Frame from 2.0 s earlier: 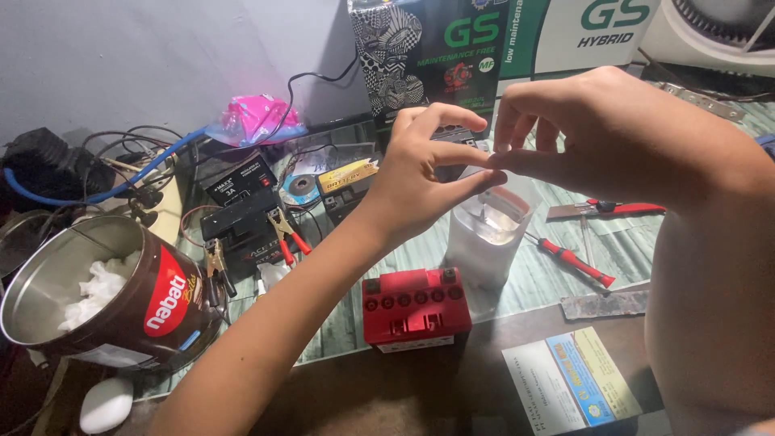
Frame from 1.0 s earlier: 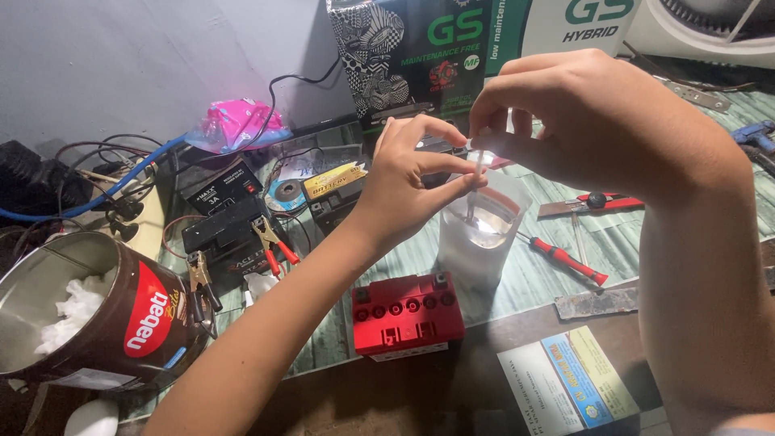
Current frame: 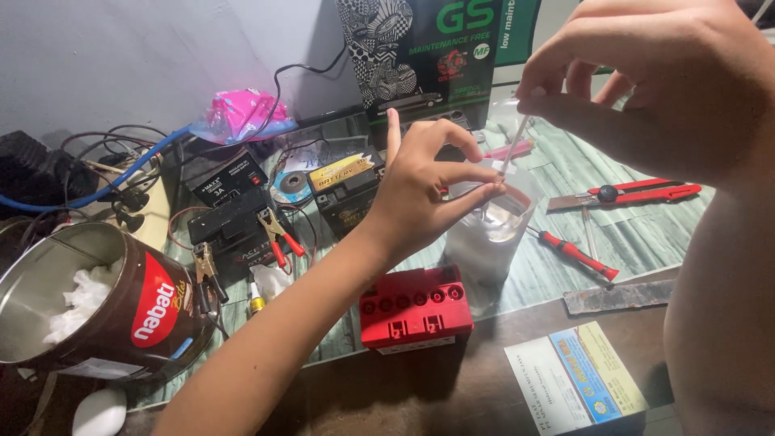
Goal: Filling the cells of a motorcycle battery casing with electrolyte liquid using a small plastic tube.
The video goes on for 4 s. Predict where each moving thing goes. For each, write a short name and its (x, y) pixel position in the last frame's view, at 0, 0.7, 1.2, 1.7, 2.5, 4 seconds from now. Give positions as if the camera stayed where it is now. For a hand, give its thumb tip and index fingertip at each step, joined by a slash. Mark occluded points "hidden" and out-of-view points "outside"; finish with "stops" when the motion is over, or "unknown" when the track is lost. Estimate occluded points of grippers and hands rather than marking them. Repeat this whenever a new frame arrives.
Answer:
thin clear plastic syringe: (504, 170) (492, 188) (486, 211) (538, 237) (566, 266) (630, 159)
left hand: (498, 192)/(497, 188) (489, 205)/(485, 197) (485, 226)/(480, 212) (351, 325)/(373, 253) (396, 365)/(379, 282) (393, 365)/(378, 285)
right hand: (521, 96)/(532, 106) (519, 153)/(485, 198) (528, 231)/(468, 201) (594, 266)/(516, 235) (667, 375)/(554, 249) (673, 146)/(670, 163)

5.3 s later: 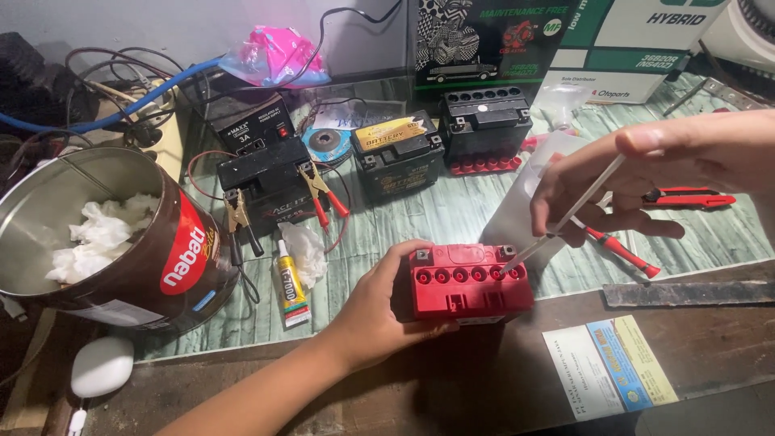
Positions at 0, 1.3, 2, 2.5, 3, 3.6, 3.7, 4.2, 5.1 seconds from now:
thin clear plastic syringe: (559, 226) (547, 246) (540, 249) (537, 250) (535, 254) (528, 256) (525, 258) stops
right hand: (614, 141)/(544, 242) (605, 206)/(534, 232) (584, 226)/(529, 267) (576, 231)/(531, 264) (578, 237)/(539, 260) (556, 244)/(547, 265) (552, 250)/(551, 267) (550, 244)/(543, 261) (552, 253)/(540, 272)

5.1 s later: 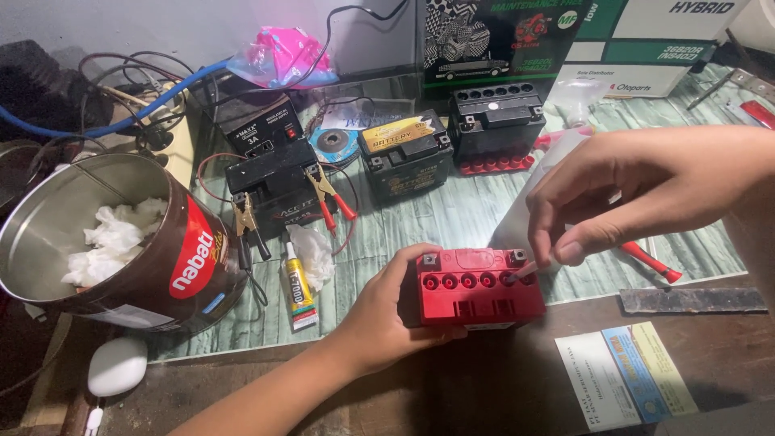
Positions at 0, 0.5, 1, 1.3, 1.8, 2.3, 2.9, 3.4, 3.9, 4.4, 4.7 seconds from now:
thin clear plastic syringe: (533, 266) (619, 210) (667, 137) (621, 174) (611, 153) (612, 143) (617, 146) stops
red-topped motorcycle battery: (481, 288) (485, 288) (505, 285) (547, 304) stops
left hand: (461, 338)/(441, 252) (467, 338)/(443, 253) (478, 335)/(439, 234) (547, 325)/(549, 250) (572, 294)/(644, 165) (591, 292)/(633, 149) (612, 289)/(630, 148) (612, 284)/(604, 164) (603, 285)/(600, 163) (602, 286)/(621, 153) (601, 286)/(617, 158)
right hand: (562, 259)/(549, 277) (692, 187)/(654, 198) (695, 102)/(683, 107) (652, 149)/(659, 141) (626, 140)/(637, 149) (620, 142)/(621, 123) (616, 145)/(619, 111) (625, 144)/(626, 82) (633, 136)/(639, 57) (651, 126)/(645, 48) (652, 124)/(649, 43)

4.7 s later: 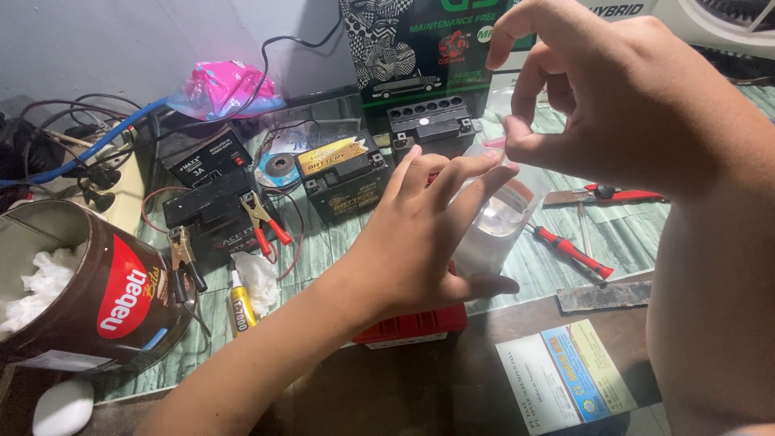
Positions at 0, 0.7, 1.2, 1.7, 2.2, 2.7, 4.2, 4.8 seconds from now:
thin clear plastic syringe: (500, 161) (500, 158) (497, 151) (498, 148) (491, 148) (490, 148) (504, 137) (522, 140)
left hand: (510, 294)/(503, 171) (510, 291)/(503, 170) (508, 290)/(500, 165) (511, 289)/(499, 165) (498, 282)/(493, 165) (501, 283)/(493, 165) stops
right hand: (524, 138)/(504, 64) (528, 113)/(508, 42) (528, 95)/(536, 68) (527, 92)/(540, 56) (518, 100)/(527, 74) (521, 96)/(532, 58) (574, 39)/(590, 35) (598, 18)/(508, 105)

